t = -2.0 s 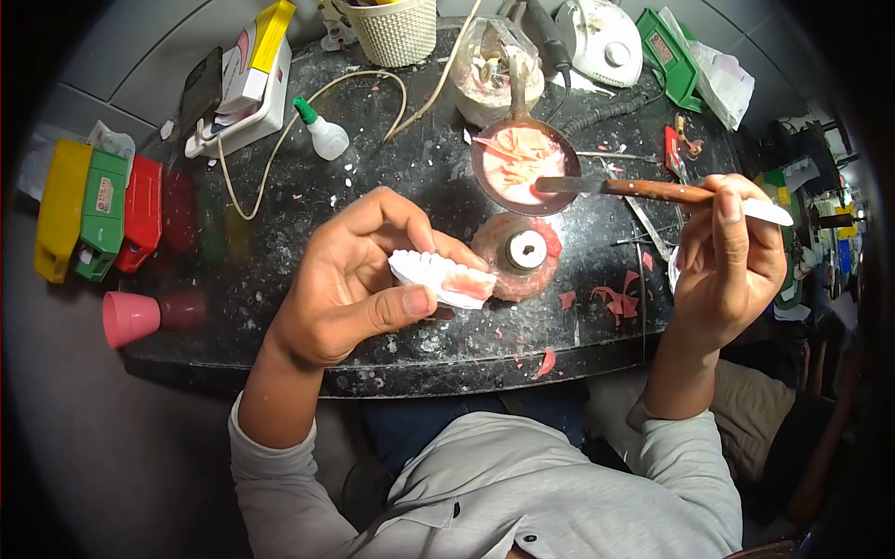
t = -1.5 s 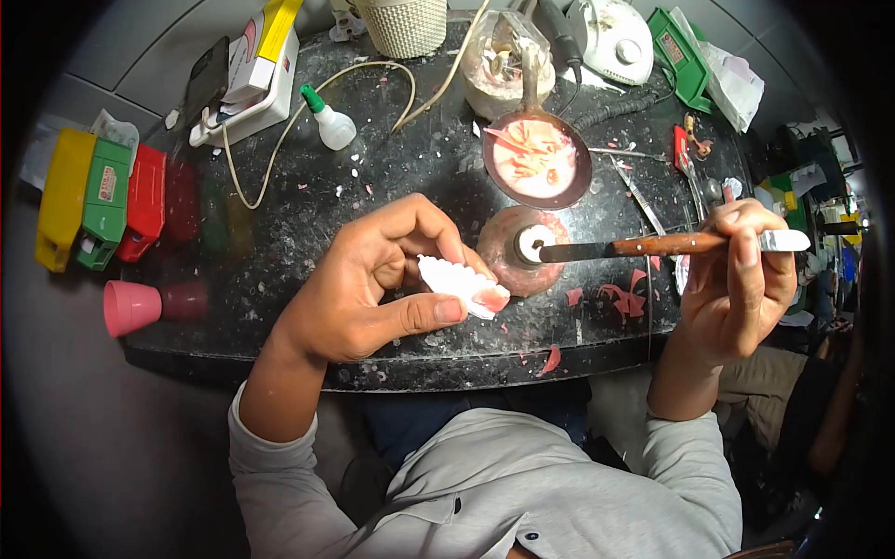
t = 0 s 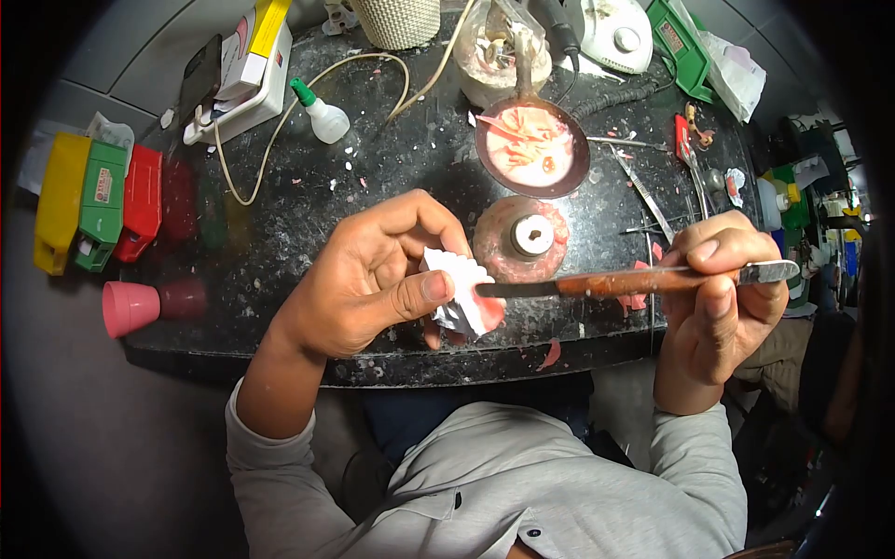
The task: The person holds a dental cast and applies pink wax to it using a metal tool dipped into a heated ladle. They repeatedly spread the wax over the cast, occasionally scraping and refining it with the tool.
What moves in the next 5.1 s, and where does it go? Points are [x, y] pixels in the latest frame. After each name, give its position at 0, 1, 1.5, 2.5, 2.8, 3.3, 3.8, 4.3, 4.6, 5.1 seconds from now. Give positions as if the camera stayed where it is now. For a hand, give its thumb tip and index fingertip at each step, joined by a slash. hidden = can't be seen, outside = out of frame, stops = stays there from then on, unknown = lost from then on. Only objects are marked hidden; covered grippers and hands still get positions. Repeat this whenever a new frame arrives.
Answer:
white dental cast with pink wax: [466, 292] [464, 288] [467, 283] [462, 285] [446, 246] [443, 241] [443, 242] [419, 192] [415, 185] [421, 205]
wooden-handled wax knife: [632, 282] [631, 282] [681, 175] [674, 211] [678, 218] [636, 244] [632, 249] [662, 349] [706, 274] [677, 239]
left hand: [455, 277]/[457, 249] [449, 270]/[469, 240] [457, 295]/[459, 243] [442, 316]/[435, 263] [447, 292]/[423, 239] [458, 282]/[420, 225] [460, 282]/[418, 234] [433, 231]/[396, 142] [420, 221]/[390, 126] [457, 255]/[392, 134]
right hand: [701, 293]/[695, 252] [707, 267]/[692, 239] [749, 179]/[736, 162] [747, 199]/[730, 173] [759, 215]/[741, 191] [713, 247]/[711, 216] [697, 255]/[701, 226] [640, 353]/[656, 335] [705, 270]/[721, 267] [731, 241]/[735, 223]

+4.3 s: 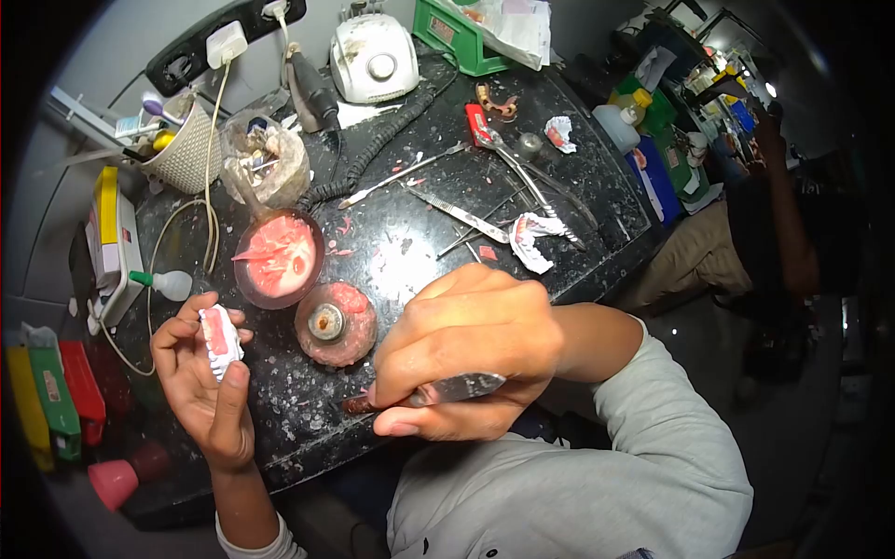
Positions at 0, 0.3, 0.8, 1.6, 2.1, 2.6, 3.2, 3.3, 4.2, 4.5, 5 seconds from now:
white dental cast with pink wax: [220, 340] [214, 336] [222, 350] [243, 370] [249, 375] [246, 374] [242, 366] [241, 367] [256, 375] [264, 381] [247, 388]
wooden-handled wax knife: [413, 395] [416, 309] [401, 278] [389, 288] [343, 341] [349, 339] [402, 197] [398, 203] [399, 265] [367, 319] [389, 280]
left hand: [238, 365]/[191, 309] [221, 365]/[187, 296] [255, 377]/[188, 303] [185, 352]/[258, 330] [197, 360]/[263, 334] [200, 364]/[259, 329] [177, 345]/[260, 329] [176, 346]/[260, 330] [195, 351]/[279, 346] [203, 360]/[288, 351] [189, 320]/[260, 368]
right hand: [386, 410]/[395, 388] [416, 304]/[429, 293] [448, 249]/[452, 224] [450, 261]/[442, 229] [389, 354]/[388, 300] [392, 345]/[389, 302] [459, 149]/[444, 141] [451, 158]/[438, 147] [458, 207]/[440, 198] [415, 300]/[406, 260] [451, 223]/[426, 208]

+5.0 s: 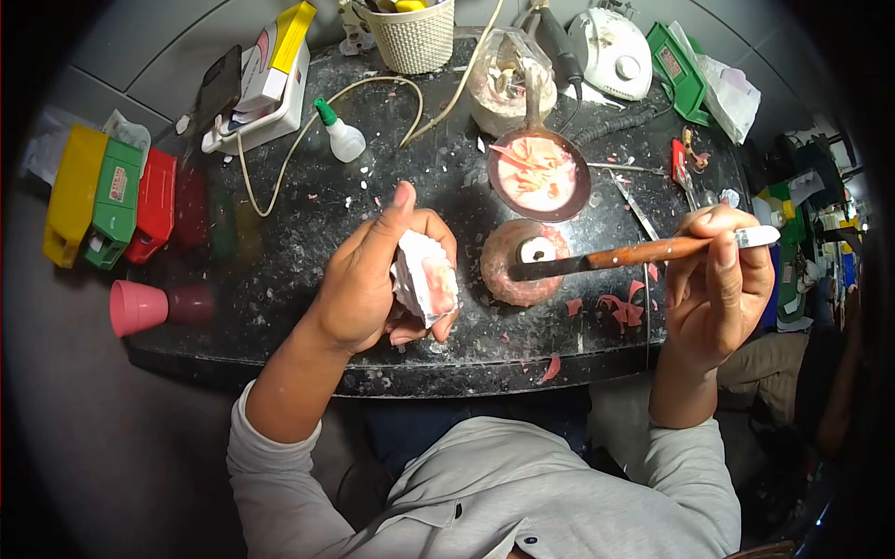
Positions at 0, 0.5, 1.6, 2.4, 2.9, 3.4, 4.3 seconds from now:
white dental cast with pink wax: [425, 278] [447, 307] [447, 320] [465, 343] [456, 310] [447, 304] [454, 318]
wooden-handled wax knife: [646, 253] [611, 287] [629, 314] [672, 226] [661, 221] [656, 228] [590, 276]
wax-covered spirit lamp: [524, 261] [524, 261] [524, 261] [524, 261] [522, 247] stops
left hand: [397, 176]/[449, 265] [438, 204]/[469, 297] [431, 206]/[473, 313] [482, 261]/[515, 322] [453, 228]/[498, 290] [438, 215]/[468, 282] [450, 232]/[470, 307]
right hand: [722, 240]/[703, 218] [685, 276]/[659, 243] [719, 273]/[688, 252] [743, 210]/[725, 185] [735, 207]/[716, 182] [734, 214]/[710, 190] [668, 239]/[638, 228]

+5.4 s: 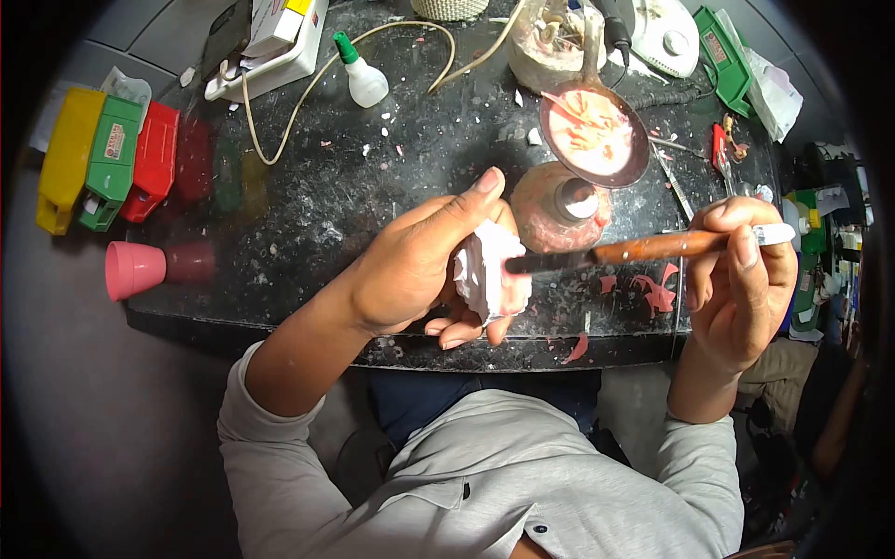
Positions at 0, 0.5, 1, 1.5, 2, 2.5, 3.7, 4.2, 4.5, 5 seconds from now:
white dental cast with pink wax: [491, 273] [493, 269] [490, 255] [491, 261] [490, 289] [489, 271] [485, 278] [481, 270] [478, 266] [426, 167]
wooden-handled wax knife: [654, 247] [655, 244] [710, 213] [706, 209] [704, 226] [704, 277] [649, 264] [670, 267] [657, 266] [664, 237]
left hand: [482, 165]/[508, 264] [481, 164]/[509, 263] [466, 153]/[504, 247] [462, 150]/[495, 254] [472, 176]/[491, 281] [473, 169]/[495, 259] [486, 183]/[501, 268] [482, 176]/[498, 261] [479, 175]/[495, 257] [361, 92]/[472, 136]
right hand: [741, 234]/[717, 213] [742, 238]/[722, 217] [786, 216]/[766, 189] [781, 205]/[759, 177] [780, 212]/[755, 189] [792, 247]/[764, 211] [741, 223]/[711, 206] [758, 240]/[727, 213] [752, 242]/[720, 213] [688, 171]/[693, 216]

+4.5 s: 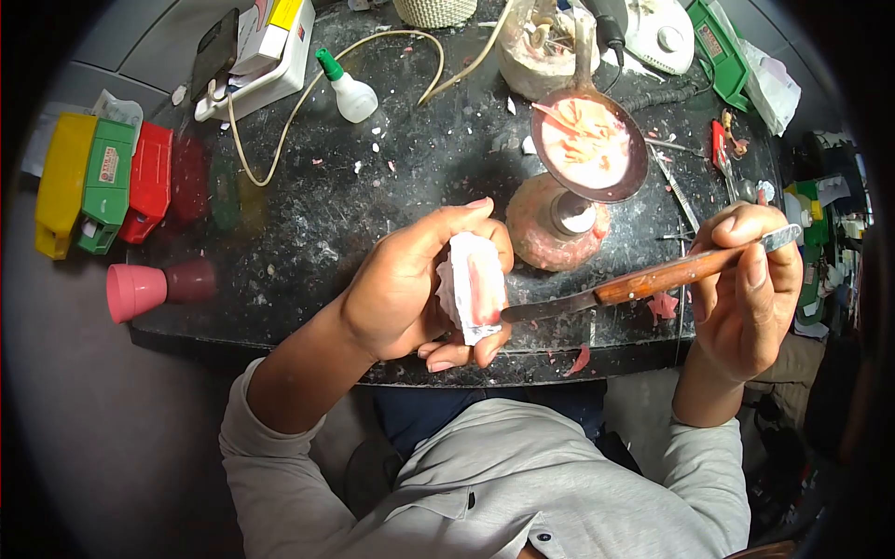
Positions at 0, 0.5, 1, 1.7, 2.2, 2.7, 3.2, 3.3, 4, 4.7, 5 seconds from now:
white dental cast with pink wax: [473, 286] [415, 188] [412, 155] [441, 227] [448, 270] [451, 294] [441, 276] [442, 278] [449, 268] [447, 268] [451, 278]
wooden-handled wax knife: [657, 279] [664, 245] [645, 236] stops
flat steel carving scalpel: [681, 197] [681, 197] [681, 197] [786, 206] [783, 350] [596, 406] [621, 379] [629, 374] [536, 398] [527, 382] [531, 386]
left hand: [470, 191]/[489, 277] [345, 113]/[460, 154] [332, 116]/[442, 110] [463, 250]/[479, 157] [486, 300]/[501, 237] [497, 305]/[502, 260] [489, 312]/[483, 242] [488, 311]/[485, 243] [472, 271]/[473, 231] [468, 269]/[465, 233] [475, 287]/[475, 257]
right hand: [756, 254]/[722, 223] [688, 176]/[695, 223] [732, 214]/[739, 213] [799, 204]/[806, 163] [758, 414]/[804, 336] [543, 374]/[549, 312] [556, 360]/[528, 327] [579, 351]/[544, 319] [476, 346]/[469, 323] [473, 331]/[466, 309] [480, 339]/[479, 314]

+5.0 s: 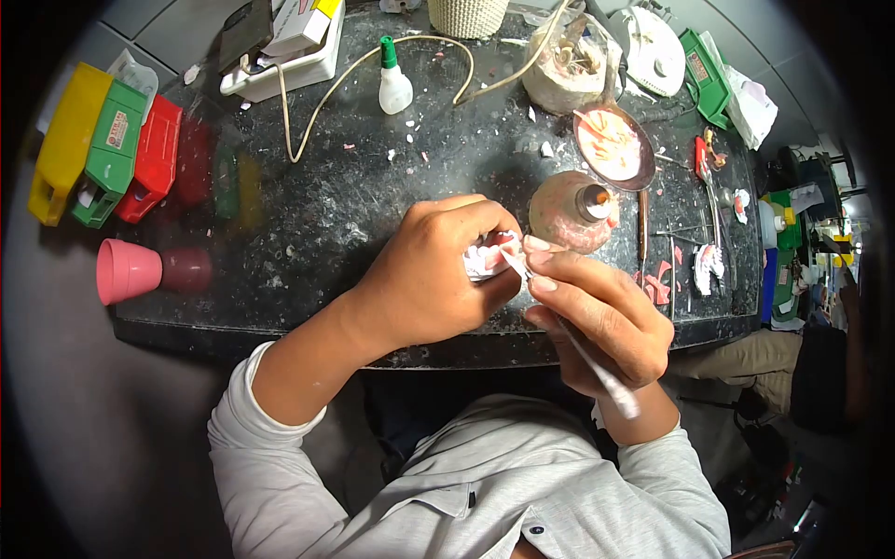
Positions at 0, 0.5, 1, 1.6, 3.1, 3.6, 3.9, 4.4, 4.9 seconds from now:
flat steel carving scalpel: [576, 342] [560, 356] [570, 359] [571, 354] [590, 336] [589, 355] [584, 354] [581, 347] [617, 336]
left hand: [511, 264]/[514, 236] [502, 256]/[507, 224] [498, 250]/[504, 214] [506, 264]/[510, 237] [515, 287]/[517, 257] [517, 280]/[516, 250] [513, 284]/[516, 256] [518, 291]/[519, 258] [519, 278]/[513, 251]
right hand: [530, 302]/[539, 272] [512, 293]/[520, 267] [519, 292]/[526, 270] [516, 293]/[520, 271] [542, 278]/[544, 260] [520, 301]/[531, 276] [516, 304]/[525, 280] [524, 297]/[528, 272] [565, 298]/[578, 267]

